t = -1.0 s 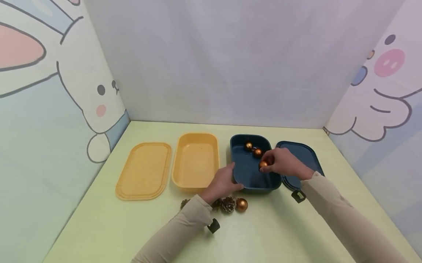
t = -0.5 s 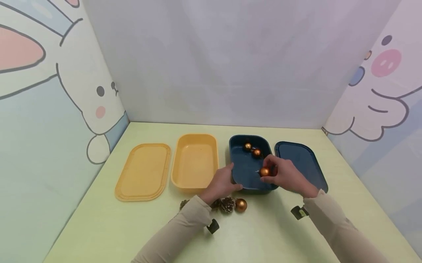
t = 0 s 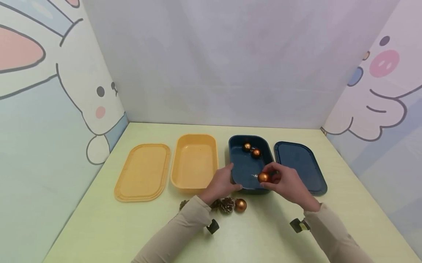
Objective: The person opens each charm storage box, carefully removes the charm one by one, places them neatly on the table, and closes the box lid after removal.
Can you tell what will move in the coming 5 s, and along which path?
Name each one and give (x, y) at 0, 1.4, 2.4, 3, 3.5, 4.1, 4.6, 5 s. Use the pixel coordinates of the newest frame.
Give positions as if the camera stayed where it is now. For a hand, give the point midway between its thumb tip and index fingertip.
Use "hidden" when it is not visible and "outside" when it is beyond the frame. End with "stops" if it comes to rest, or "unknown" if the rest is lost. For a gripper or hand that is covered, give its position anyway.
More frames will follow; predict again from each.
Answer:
copper ball ornament: (264, 178) (262, 196) (253, 204) stops
right hand: (264, 182) (262, 200) (253, 209) (253, 208) (253, 208) (263, 206) (269, 174) (265, 148)

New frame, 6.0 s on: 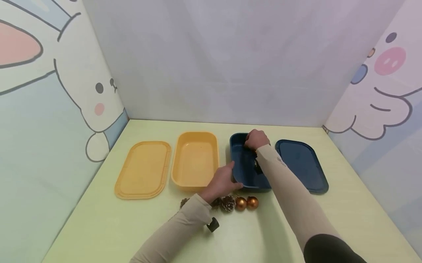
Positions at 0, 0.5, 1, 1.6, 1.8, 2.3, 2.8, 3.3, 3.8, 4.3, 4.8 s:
golden copper ball ornament: hidden hidden hidden (248, 137) (249, 138) (254, 146) (264, 154) (276, 174) (274, 196) (269, 204) (266, 202)
right hand: (248, 143) (248, 144) (250, 143) (246, 140) (248, 140) (251, 147) (264, 156) (276, 178) (273, 200) (268, 207) (266, 206)

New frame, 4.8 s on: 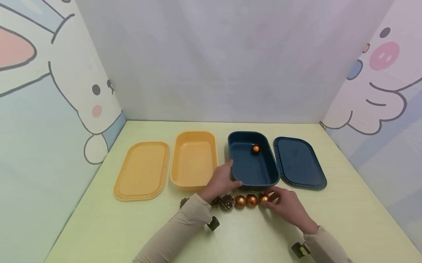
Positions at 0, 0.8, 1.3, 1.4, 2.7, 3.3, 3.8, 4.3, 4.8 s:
right hand: (264, 203) (265, 202) (268, 202) (269, 202) (259, 140) (253, 145) (255, 150) (256, 149) (250, 147)

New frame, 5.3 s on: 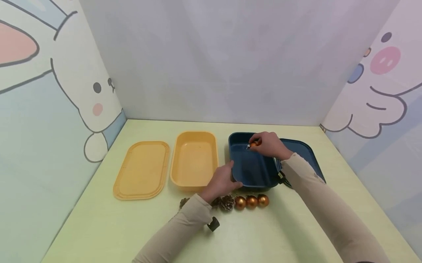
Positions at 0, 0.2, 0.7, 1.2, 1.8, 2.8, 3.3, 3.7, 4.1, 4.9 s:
copper ball ornament: (254, 145) (256, 146) (263, 152) (273, 163) (279, 186) (276, 198) stops
right hand: (252, 147) (255, 148) (263, 154) (273, 167) (278, 189) (276, 203) (275, 201) (274, 200) (276, 200) (282, 194)

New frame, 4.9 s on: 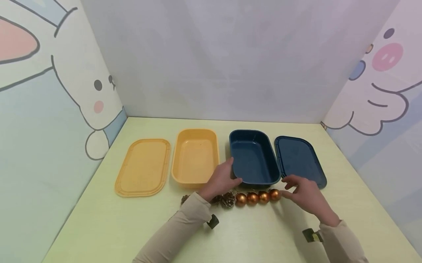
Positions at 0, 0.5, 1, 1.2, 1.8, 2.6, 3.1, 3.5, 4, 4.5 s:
yellow plastic box lid: (144, 167) (144, 167) (144, 167) (144, 167) (144, 167) (144, 167) (146, 167) (144, 166) (136, 158) (133, 153)
left hand: (238, 169) (237, 166) (228, 157) (222, 155) (153, 162) (117, 180) (120, 181) (113, 174) (97, 161) (93, 154)
right hand: (283, 191) (280, 183) (258, 173) (244, 172) (168, 178) (143, 176) (145, 176) (142, 168) (140, 157) (144, 153)

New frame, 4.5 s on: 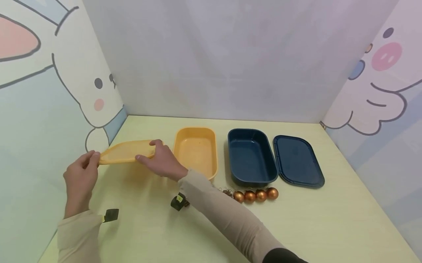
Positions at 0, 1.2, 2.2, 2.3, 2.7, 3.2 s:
yellow plastic box lid: (129, 151) (133, 131) (178, 143) (183, 145) (195, 152) (194, 153)
left hand: (91, 152) (94, 127) (154, 137) (160, 138) (173, 145) (174, 146)
right hand: (140, 151) (150, 132) (197, 130) (202, 133) (210, 141) (210, 146)

